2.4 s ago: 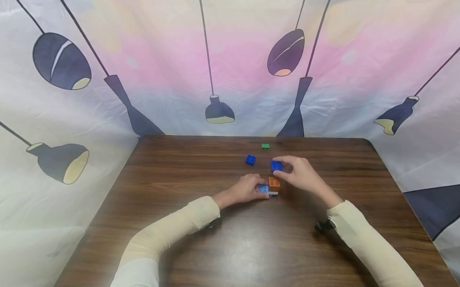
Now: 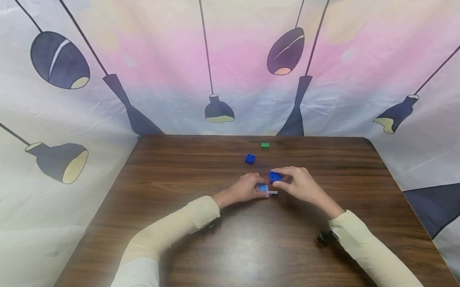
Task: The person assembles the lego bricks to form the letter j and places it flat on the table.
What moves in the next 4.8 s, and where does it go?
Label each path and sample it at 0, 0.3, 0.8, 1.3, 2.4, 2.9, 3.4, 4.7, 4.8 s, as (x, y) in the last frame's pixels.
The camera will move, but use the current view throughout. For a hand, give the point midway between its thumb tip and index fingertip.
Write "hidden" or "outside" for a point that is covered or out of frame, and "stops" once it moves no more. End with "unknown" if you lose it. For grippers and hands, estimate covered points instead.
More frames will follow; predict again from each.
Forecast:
right hand: (267, 177) (267, 177) (267, 177) (268, 177) (267, 179) (266, 179) (267, 179) (252, 157) (250, 157)

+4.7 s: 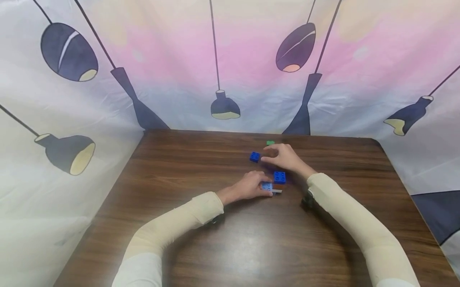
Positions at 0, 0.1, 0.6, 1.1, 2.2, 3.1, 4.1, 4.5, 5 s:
dark blue square lego brick: (255, 157) (255, 157) (255, 156) (256, 156) (270, 153) (277, 157) (281, 172) stops
right hand: (257, 154) (255, 154) (250, 156) (250, 157) (264, 152) (271, 157) (275, 172) stops

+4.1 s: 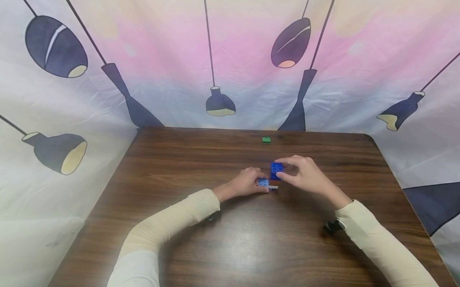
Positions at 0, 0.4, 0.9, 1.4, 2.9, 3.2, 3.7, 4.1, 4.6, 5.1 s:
right hand: (271, 168) (271, 169) (270, 170) (271, 171) (269, 147) (267, 145) (270, 149) (272, 155) (270, 168) (269, 171)

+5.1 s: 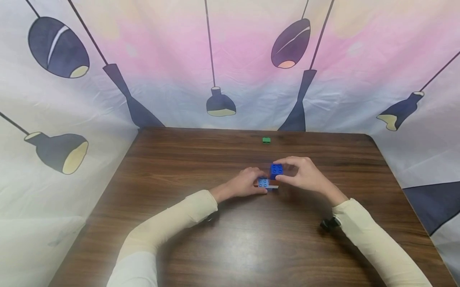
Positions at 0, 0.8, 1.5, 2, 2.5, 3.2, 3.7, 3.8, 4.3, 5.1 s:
dark blue square lego brick: (276, 175) (275, 169) (273, 159) stops
dark blue square lego brick: (277, 169) (275, 162) (274, 152) stops
light blue, white and orange lego assembly: (269, 184) (268, 181) (269, 176) stops
left hand: (262, 185) (253, 180) (252, 174) (252, 171) (252, 170) (252, 171) (255, 173) stops
right hand: (270, 171) (269, 161) (267, 150) (266, 150) (266, 151) (265, 153) (269, 147) (269, 145) (266, 140) (263, 141)

